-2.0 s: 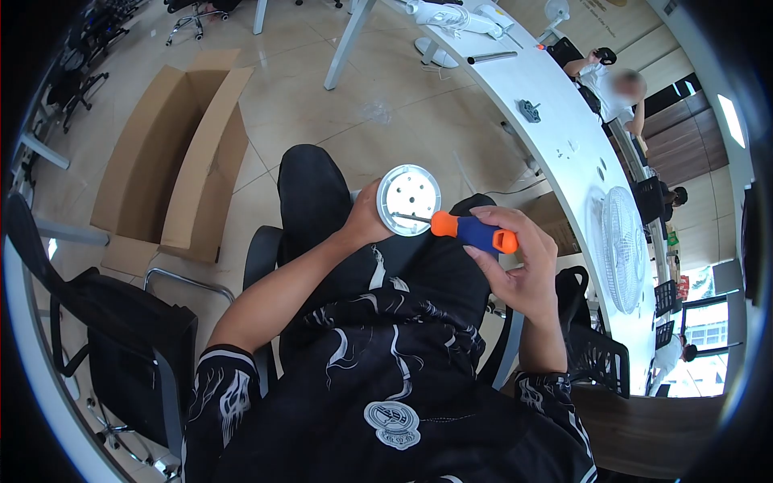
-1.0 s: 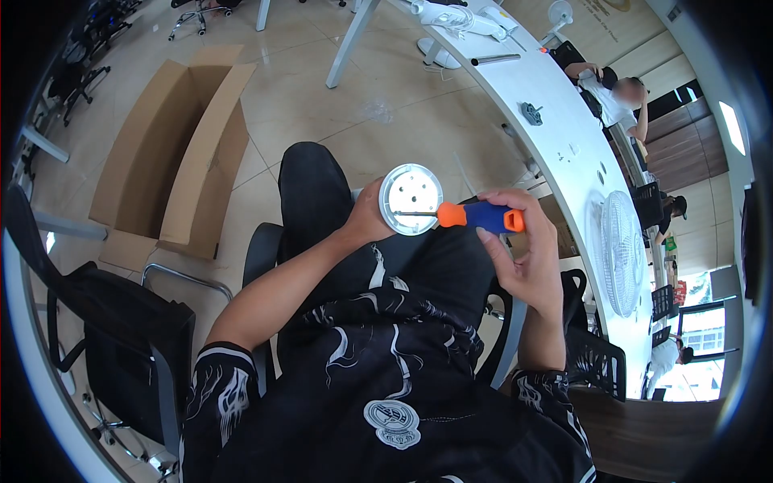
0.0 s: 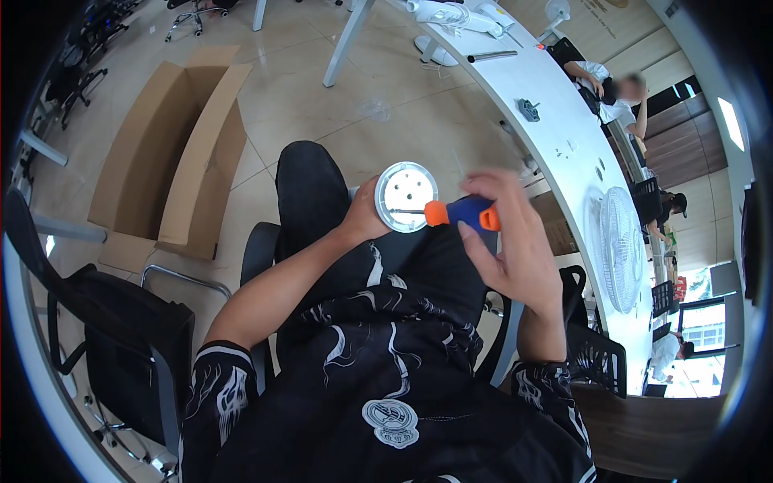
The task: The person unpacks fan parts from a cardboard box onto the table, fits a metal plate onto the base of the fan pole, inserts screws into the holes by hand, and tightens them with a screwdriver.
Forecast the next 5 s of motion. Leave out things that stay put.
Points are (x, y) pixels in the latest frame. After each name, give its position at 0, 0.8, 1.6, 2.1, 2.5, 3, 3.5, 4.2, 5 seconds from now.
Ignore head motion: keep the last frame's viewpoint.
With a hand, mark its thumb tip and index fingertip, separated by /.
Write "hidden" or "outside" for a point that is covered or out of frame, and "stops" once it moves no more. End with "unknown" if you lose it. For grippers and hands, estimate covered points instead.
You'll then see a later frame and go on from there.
orange and blue screwdriver: (455, 213) (461, 214) (484, 217) (478, 203) (473, 206) (488, 210) (464, 208) stops
right hand: (458, 217)/(474, 186) (458, 224)/(486, 191) (464, 230)/(487, 200) (468, 211)/(489, 184) (469, 222)/(486, 182) (471, 218)/(503, 181) (465, 218)/(478, 184) (458, 227)/(474, 198) (442, 225)/(471, 193)

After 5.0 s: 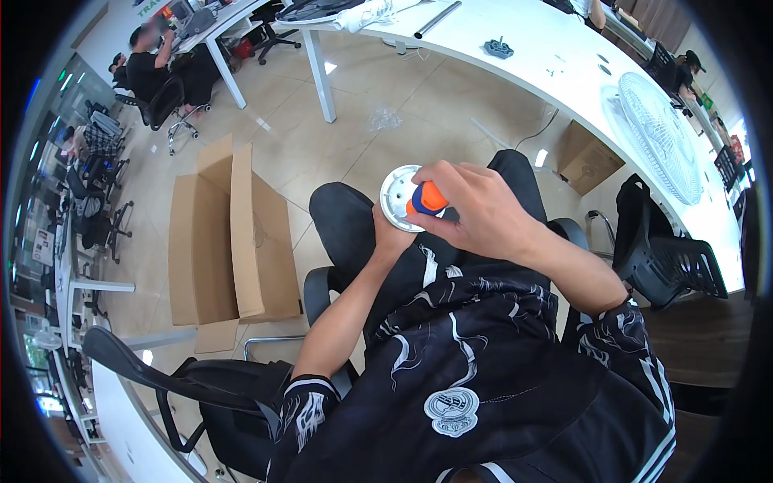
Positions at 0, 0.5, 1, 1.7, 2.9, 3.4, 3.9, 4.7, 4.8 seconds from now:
orange and blue screwdriver: (423, 200) (426, 160) (405, 185) (408, 175) (304, 236) (307, 241) (367, 220) (597, 141) (594, 161)
left hand: (433, 211)/(413, 182) (415, 210)/(395, 183) (420, 211)/(397, 179) (419, 206)/(403, 185) (423, 210)/(402, 183) (423, 210)/(403, 186) (427, 211)/(407, 188) (418, 207)/(400, 176) (426, 206)/(407, 175)
right hand: (417, 223)/(422, 182) (494, 152)/(507, 126) (476, 185)/(481, 158) (447, 183)/(460, 146) (442, 213)/(445, 176) (436, 221)/(429, 186) (420, 216)/(431, 172) (609, 158)/(601, 153) (607, 179)/(597, 174)

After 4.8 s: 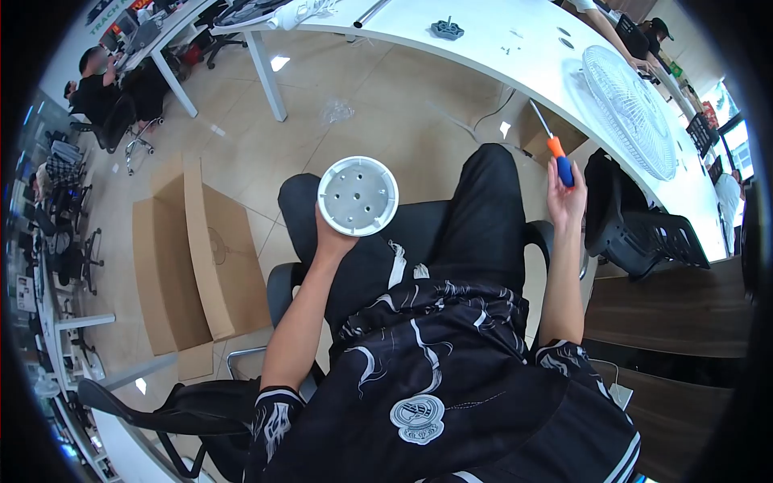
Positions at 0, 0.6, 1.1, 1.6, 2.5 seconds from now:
white fan pole with round base and metal plate: (358, 196) (411, 162) (427, 145) (423, 144) (376, 157)
orange and blue screwdriver: (558, 152) (573, 169) (581, 58) (588, 57) (539, 32)
left hand: (373, 217)/(349, 184) (418, 165)/(413, 141) (438, 164)/(414, 127) (432, 152)/(416, 124) (391, 169)/(370, 134)
right hand: (574, 165)/(562, 158) (577, 199)/(564, 189) (562, 87)/(574, 92) (567, 82)/(579, 87) (397, 13)/(408, 29)

